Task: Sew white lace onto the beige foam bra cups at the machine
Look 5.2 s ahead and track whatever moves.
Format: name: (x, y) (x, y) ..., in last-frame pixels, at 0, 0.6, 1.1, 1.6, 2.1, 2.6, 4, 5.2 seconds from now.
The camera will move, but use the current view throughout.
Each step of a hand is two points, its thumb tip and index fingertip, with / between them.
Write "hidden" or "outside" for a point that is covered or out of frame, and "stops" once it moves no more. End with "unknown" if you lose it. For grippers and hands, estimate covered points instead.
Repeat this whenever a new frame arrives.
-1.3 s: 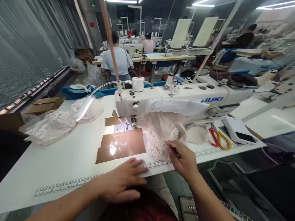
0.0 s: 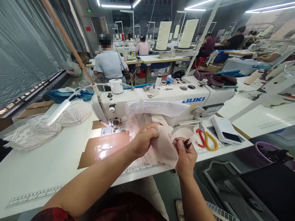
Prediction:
beige foam bra cup with white lace: hidden (65, 158) (68, 159) (72, 158) (77, 168) (79, 192) (78, 174) (65, 179)
beige foam bra cup with white lace: (164, 146) (52, 200) (74, 200) (45, 190) (33, 178) stops
black thread snips: (187, 144) (146, 160) (51, 186) (109, 160) (109, 157) stops
left hand: (159, 135)/(162, 137) (21, 174)/(26, 171) (64, 190)/(76, 179) (49, 166)/(58, 153) (85, 178)/(88, 182) (87, 185)/(92, 182) (86, 170)/(90, 166) (59, 191)/(69, 157)
right hand: (179, 141)/(176, 140) (152, 153)/(145, 145) (72, 179)/(74, 177) (115, 160)/(117, 153) (90, 182)/(89, 166) (93, 188)/(91, 189) (91, 172)/(92, 175) (81, 177)/(88, 176)

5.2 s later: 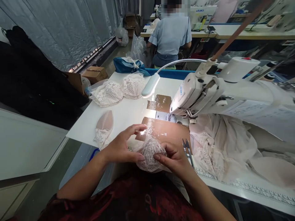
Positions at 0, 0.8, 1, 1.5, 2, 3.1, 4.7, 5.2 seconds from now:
beige foam bra cup with white lace: (150, 153) (147, 159) (148, 160) (155, 158) (151, 137) (156, 122) (137, 128) (134, 126)
beige foam bra cup with white lace: (104, 128) (104, 128) (104, 128) (104, 128) (104, 128) (104, 128) (101, 137) (158, 159)
left hand: (142, 159)/(145, 132) (152, 153)/(153, 150) (154, 152)/(153, 152) (160, 151)/(157, 151) (149, 125)/(144, 129) (169, 125)/(171, 124) (94, 130)/(96, 131) (141, 138)/(143, 129)
right hand: (156, 156)/(158, 156) (156, 150)/(157, 155) (156, 151)/(157, 155) (159, 146)/(162, 151) (171, 135)/(169, 138) (178, 131)/(168, 126) (169, 134)/(166, 127) (156, 152)/(155, 149)

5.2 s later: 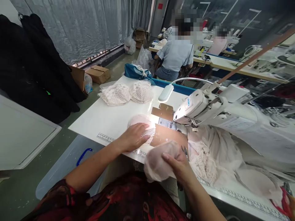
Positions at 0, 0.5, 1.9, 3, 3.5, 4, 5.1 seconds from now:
beige foam bra cup with white lace: (141, 127) (121, 119) stops
beige foam bra cup with white lace: (161, 161) hidden (142, 142) (152, 157) (156, 156) (161, 150) (154, 160)
left hand: (148, 138)/(150, 131) (142, 151)/(146, 132) (149, 138)/(146, 139) (156, 159)/(153, 152) (147, 146)/(151, 143) (147, 147)/(151, 146) (158, 160)/(159, 154)

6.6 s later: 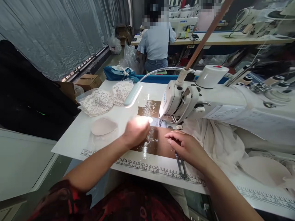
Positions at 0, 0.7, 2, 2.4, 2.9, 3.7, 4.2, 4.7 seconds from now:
beige foam bra cup with white lace: (142, 125) (147, 129) (148, 138) (152, 147) (152, 144) (149, 135) stops
left hand: (147, 124)/(144, 130) (159, 133)/(160, 133) (154, 151)/(158, 151) (157, 143)/(159, 137) (155, 138)/(159, 128) (154, 139)/(155, 136) (155, 139)/(152, 139) (152, 138)/(153, 139)
right hand: (170, 139)/(165, 139) (165, 136)/(159, 133) (168, 137)/(159, 133) (167, 137)/(159, 131) (168, 136)/(161, 131) (171, 138)/(163, 135) (171, 139)/(163, 139) (167, 144)/(161, 145)

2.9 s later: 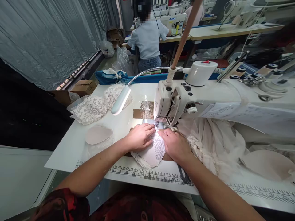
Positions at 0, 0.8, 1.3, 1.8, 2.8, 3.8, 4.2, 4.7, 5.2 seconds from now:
beige foam bra cup with white lace: (150, 147) (146, 139) (143, 138) (144, 139) (142, 137) (142, 131) (141, 124) stops
left hand: (153, 141)/(156, 130) (151, 143)/(152, 139) (152, 142)/(150, 142) (148, 141)/(150, 142) (150, 146)/(157, 145) (148, 137)/(156, 132) (149, 132)/(156, 130) (149, 128)/(156, 127) (147, 128)/(156, 125)
right hand: (166, 137)/(158, 132) (169, 139)/(160, 137) (168, 141)/(160, 141) (164, 147)/(159, 148) (167, 146)/(159, 145) (165, 141)/(159, 141) (165, 137)/(157, 131) stops

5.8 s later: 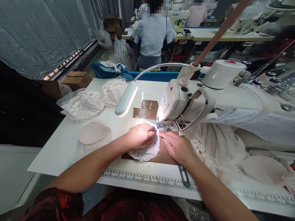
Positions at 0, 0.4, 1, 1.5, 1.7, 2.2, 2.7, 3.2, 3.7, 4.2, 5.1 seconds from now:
beige foam bra cup with white lace: (145, 142) (145, 142) (145, 137) (145, 136) (145, 136) (145, 135) (146, 130) (145, 127) stops
left hand: (155, 139)/(156, 136) (154, 140)/(159, 134) (151, 138)/(157, 132) (151, 141)/(157, 136) (151, 141)/(158, 136) (153, 142)/(157, 132) (153, 137)/(158, 132) (153, 133)/(156, 128) (154, 139)/(157, 135) (154, 138)/(158, 133) (153, 134)/(150, 135)

